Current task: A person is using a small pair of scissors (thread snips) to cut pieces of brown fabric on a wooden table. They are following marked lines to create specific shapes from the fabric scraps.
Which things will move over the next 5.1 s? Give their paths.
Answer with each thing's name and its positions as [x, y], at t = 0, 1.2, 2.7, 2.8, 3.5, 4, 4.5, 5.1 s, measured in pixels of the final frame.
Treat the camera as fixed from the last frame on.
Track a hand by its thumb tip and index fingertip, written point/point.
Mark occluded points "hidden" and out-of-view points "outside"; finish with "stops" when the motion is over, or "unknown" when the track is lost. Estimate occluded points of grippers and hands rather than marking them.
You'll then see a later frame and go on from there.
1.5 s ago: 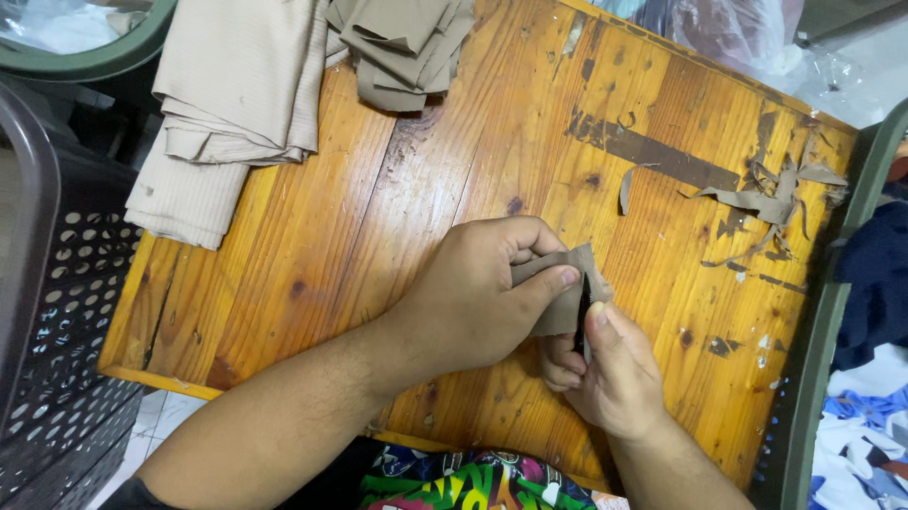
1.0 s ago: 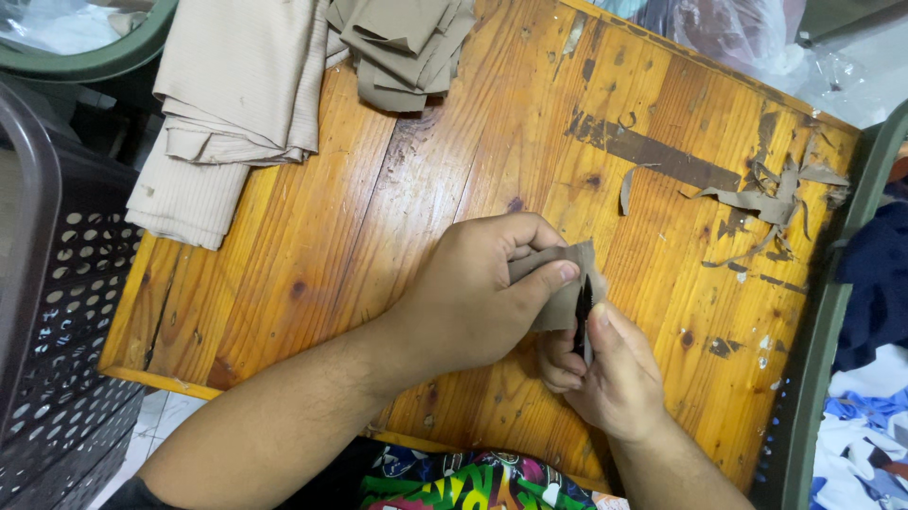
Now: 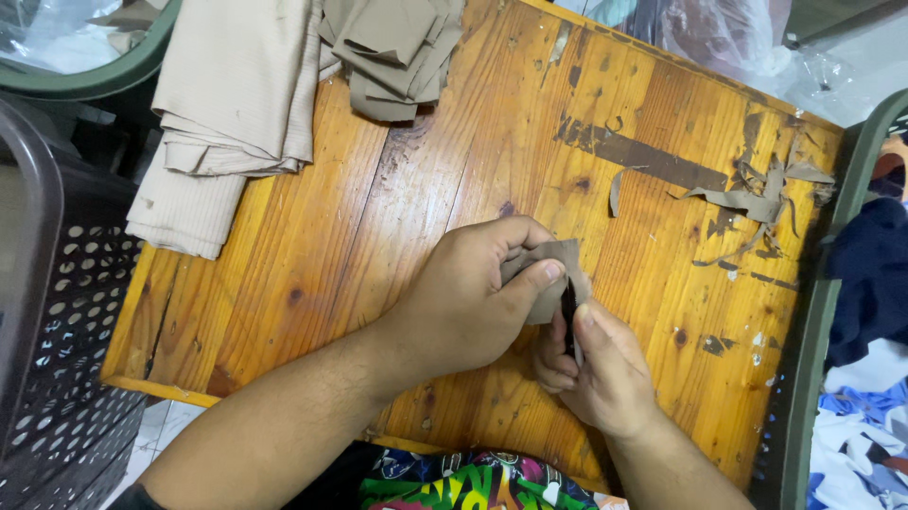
left hand: [552, 267]/[547, 280] [555, 250]/[556, 275] [558, 255]/[568, 273] [564, 259]/[569, 272] [556, 255]/[549, 285] [560, 262]/[561, 288] [562, 264]/[562, 294] [561, 262]/[556, 288]

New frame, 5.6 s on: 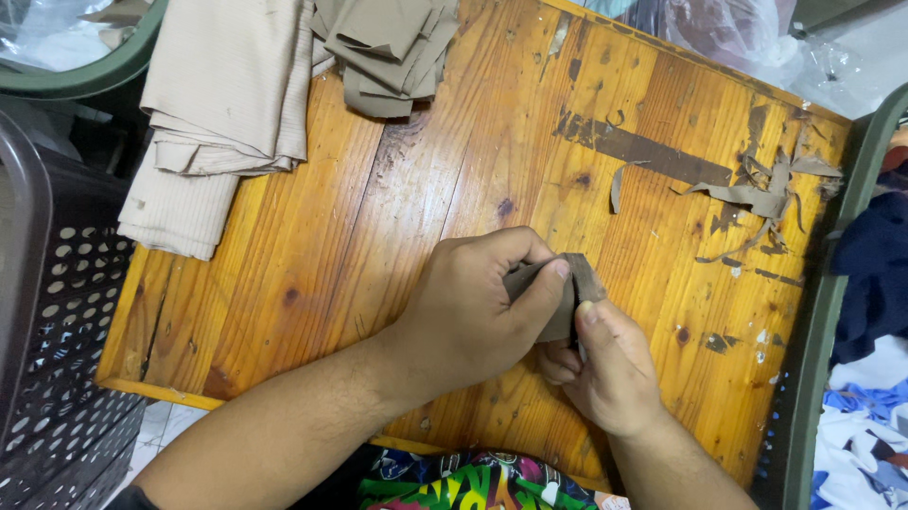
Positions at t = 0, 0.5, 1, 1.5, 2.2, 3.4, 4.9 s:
black thread snips: [573, 323] [572, 323] [573, 320] [575, 302] [578, 303] [579, 299] [690, 268]
folded brown fabric piece: [553, 299] [551, 300] [550, 298] [544, 301] [545, 305] [555, 299] [536, 286]
tapered brown fabric offcut: [586, 279] [586, 283] [587, 284] [590, 288] [599, 293] [593, 282] [707, 222]
left hand: [560, 264]/[545, 290] [561, 270]/[542, 299] [560, 267]/[552, 285] [565, 273]/[552, 297] [567, 278]/[557, 302] [573, 266]/[571, 294] [564, 278]/[567, 295]
right hand: [588, 311]/[559, 332] [587, 311]/[561, 341] [586, 310]/[558, 332] [581, 310]/[555, 321] [582, 312]/[563, 329] [594, 307]/[586, 341] [661, 267]/[661, 242]

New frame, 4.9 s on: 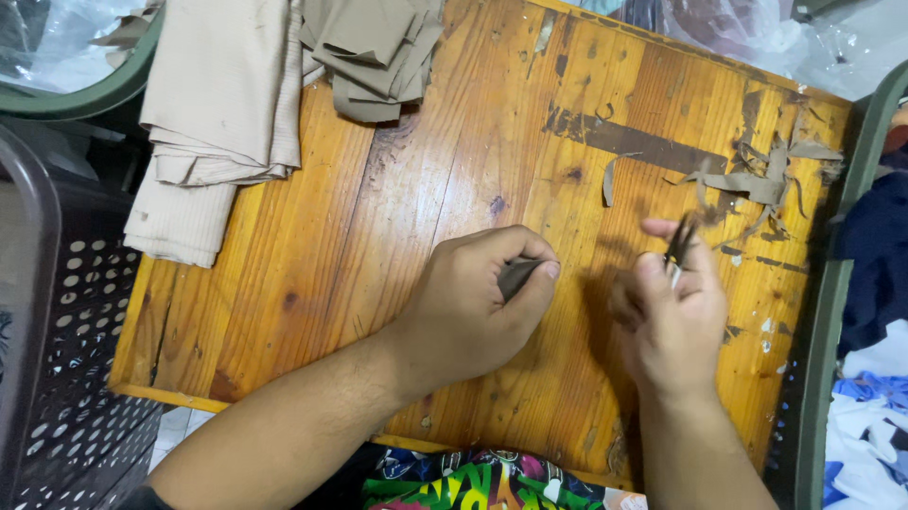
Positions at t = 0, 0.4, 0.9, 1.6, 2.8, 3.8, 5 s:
black thread snips: [677, 255] [584, 280] [571, 283] [609, 275] [604, 290] [595, 300] [599, 302]
folded brown fabric piece: [518, 279] [533, 292] [528, 285] [543, 273] [533, 267] [539, 277] [548, 282]
tapered brown fabric offcut: [699, 210] [662, 166] stops
left hand: [545, 270]/[549, 286] [556, 268]/[559, 295] [553, 268]/[561, 286] [539, 243]/[542, 217] [554, 253]/[561, 232] [574, 277]/[579, 270] [569, 279]/[580, 269]
right hand: [646, 256]/[647, 231] [590, 295]/[571, 293] [577, 297]/[565, 296] [565, 297]/[578, 265] [591, 297]/[597, 256] [581, 309]/[590, 279] [586, 308]/[594, 282]

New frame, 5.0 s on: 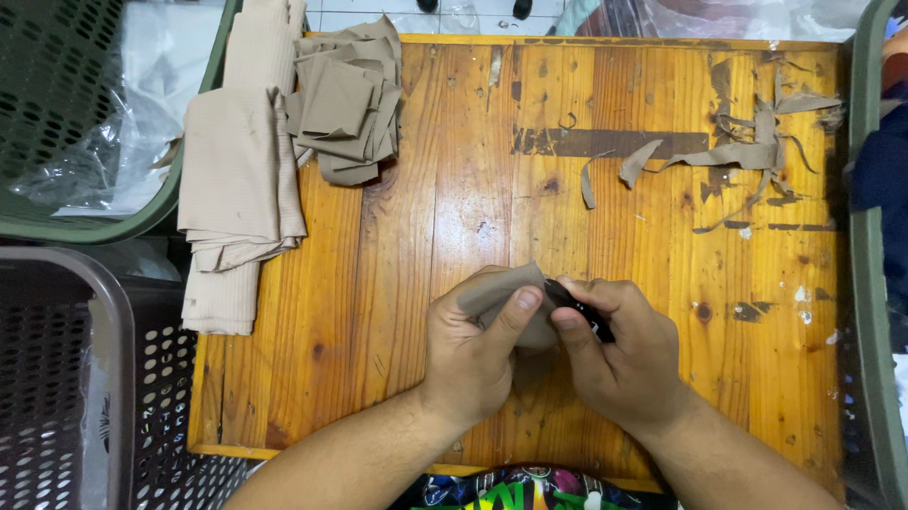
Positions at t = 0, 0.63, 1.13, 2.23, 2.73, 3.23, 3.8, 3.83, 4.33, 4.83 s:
black thread snips: [579, 309] [583, 300] [580, 302] [580, 310] [586, 311] [584, 310] [598, 290] [597, 292] [579, 301] [577, 300]
folded brown fabric piece: [514, 300] [498, 282] [499, 284] [497, 286] [498, 289] [503, 290] [489, 290] [489, 290] [478, 270] [478, 272]
left hand: [531, 294]/[543, 282] [534, 292]/[493, 240] [533, 287]/[499, 243] [529, 291]/[499, 238] [531, 294]/[506, 242] [541, 301]/[512, 248] [497, 264]/[487, 237] [491, 259]/[486, 239] [529, 285]/[469, 198] [527, 279]/[507, 248]
right hand: [566, 317]/[572, 290] [563, 308]/[569, 278] [561, 311]/[570, 281] [566, 319]/[571, 290] [569, 320]/[570, 293] [567, 319]/[572, 288] [589, 303]/[586, 265] [587, 303]/[581, 265] [571, 316]/[570, 282] [562, 313]/[564, 281]

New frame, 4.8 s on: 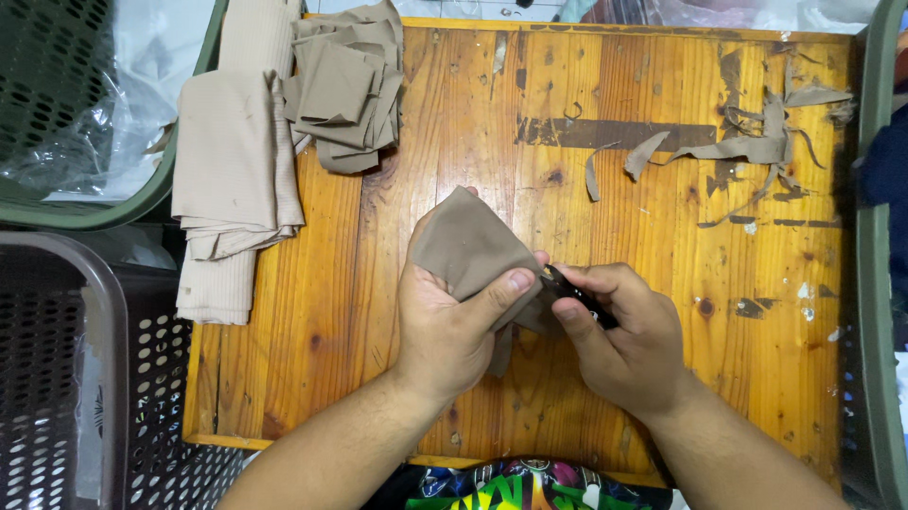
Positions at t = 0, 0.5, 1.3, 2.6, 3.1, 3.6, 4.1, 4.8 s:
black thread snips: [579, 295] [580, 299] [585, 299] [592, 291] [640, 264] [614, 276] [569, 296] [566, 298]
folded brown fabric piece: [480, 265] [478, 265] [478, 263] [488, 262] [543, 283] [523, 280] [506, 273] [502, 271]
left hand: [530, 273]/[510, 241] [531, 277]/[531, 259] [530, 278]/[519, 253] [525, 276]/[503, 221] [554, 276]/[482, 198] [541, 288]/[520, 231] [544, 301]/[503, 240] [538, 293]/[506, 238]
right hand: [564, 307]/[566, 275] [565, 308]/[567, 278] [569, 308]/[573, 276] [551, 299]/[565, 269] [596, 262]/[598, 257] [621, 298]/[586, 250] [580, 315]/[570, 284] [571, 320]/[570, 292]

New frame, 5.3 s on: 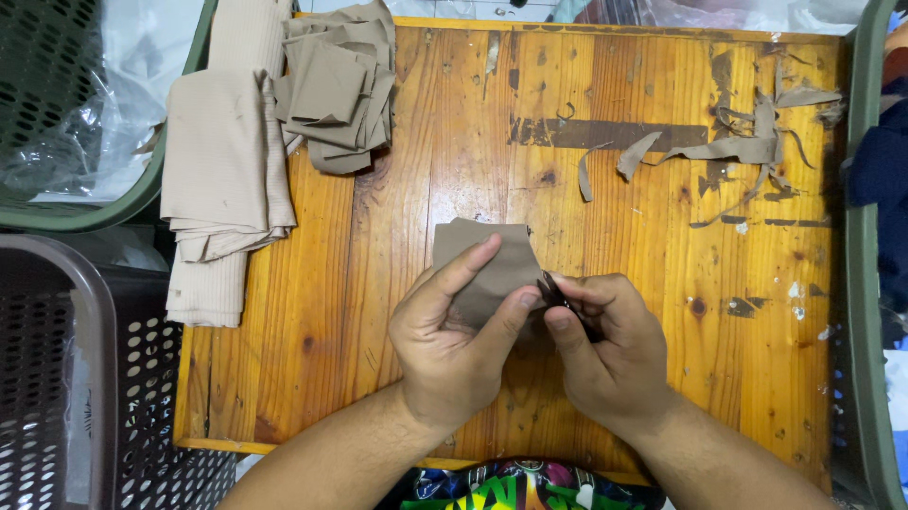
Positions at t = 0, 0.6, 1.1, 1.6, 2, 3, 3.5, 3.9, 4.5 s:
black thread snips: [565, 302] [564, 299] [576, 287] [574, 293] [567, 291] [570, 291] [586, 265] [588, 307] [589, 269]
folded brown fabric piece: [491, 272] [492, 273] [500, 279] [503, 276] [506, 280] [508, 282] [486, 258] [468, 252] [500, 266]
left hand: [528, 295]/[498, 246] [531, 297]/[499, 245] [535, 304]/[507, 259] [531, 302]/[519, 270] [531, 304]/[519, 271] [531, 309]/[522, 277] [513, 285]/[447, 196] [517, 293]/[404, 171] [507, 265]/[490, 210]
right hand: [558, 319]/[562, 290] [560, 315]/[565, 288] [579, 310]/[579, 282] [573, 310]/[577, 280] [568, 313]/[574, 286] [571, 313]/[576, 289] [595, 284]/[591, 263] [550, 322]/[556, 278] [591, 285]/[558, 275]

